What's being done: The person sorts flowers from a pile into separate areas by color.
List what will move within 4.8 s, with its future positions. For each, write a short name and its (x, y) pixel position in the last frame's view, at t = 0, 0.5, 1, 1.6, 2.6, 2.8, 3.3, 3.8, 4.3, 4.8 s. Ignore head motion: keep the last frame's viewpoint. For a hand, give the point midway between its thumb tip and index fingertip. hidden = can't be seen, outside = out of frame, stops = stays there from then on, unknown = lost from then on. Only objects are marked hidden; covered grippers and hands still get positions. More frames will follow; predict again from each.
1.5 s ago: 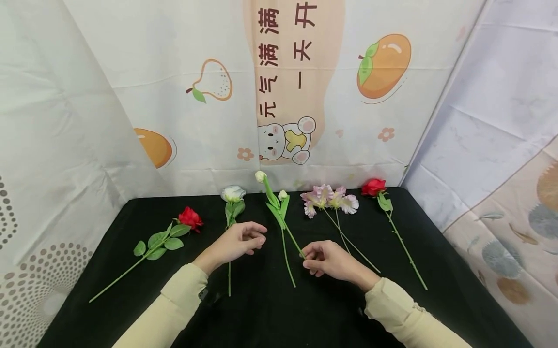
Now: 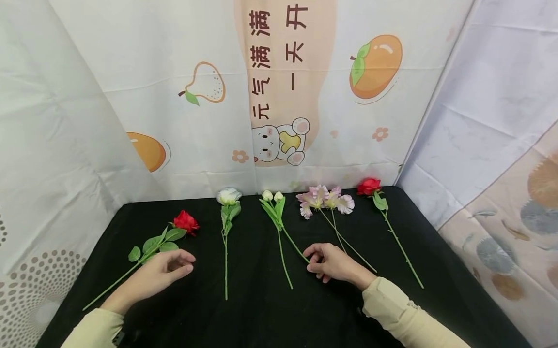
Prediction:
left hand: (197, 266) (174, 272) (162, 274) (146, 273) (128, 276) (121, 284) (121, 287) (121, 287) (121, 285) (126, 282)

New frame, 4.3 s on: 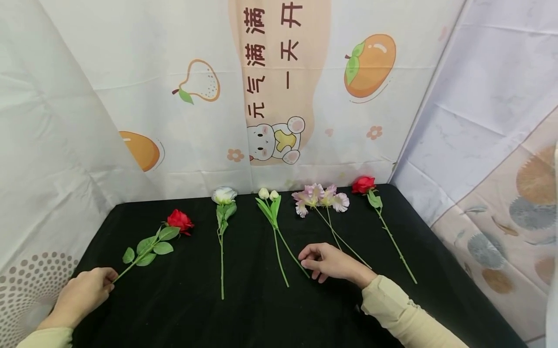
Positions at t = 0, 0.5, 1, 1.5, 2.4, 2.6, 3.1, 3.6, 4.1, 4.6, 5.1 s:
red rose with many leaves: (146, 251) (147, 247) (157, 233) (181, 217) (234, 198) (243, 197) (265, 196) (270, 194) (272, 195) (280, 196) (298, 194)
left hand: (115, 287) (120, 284) (143, 271) (175, 254) (241, 224) (252, 223) (272, 225) (278, 220) (280, 222) (282, 222) (271, 234)
right hand: (306, 264) (306, 265) (303, 260) (293, 255) (264, 260) (262, 259) (271, 258) (277, 255) (278, 255) (286, 254) (305, 249)

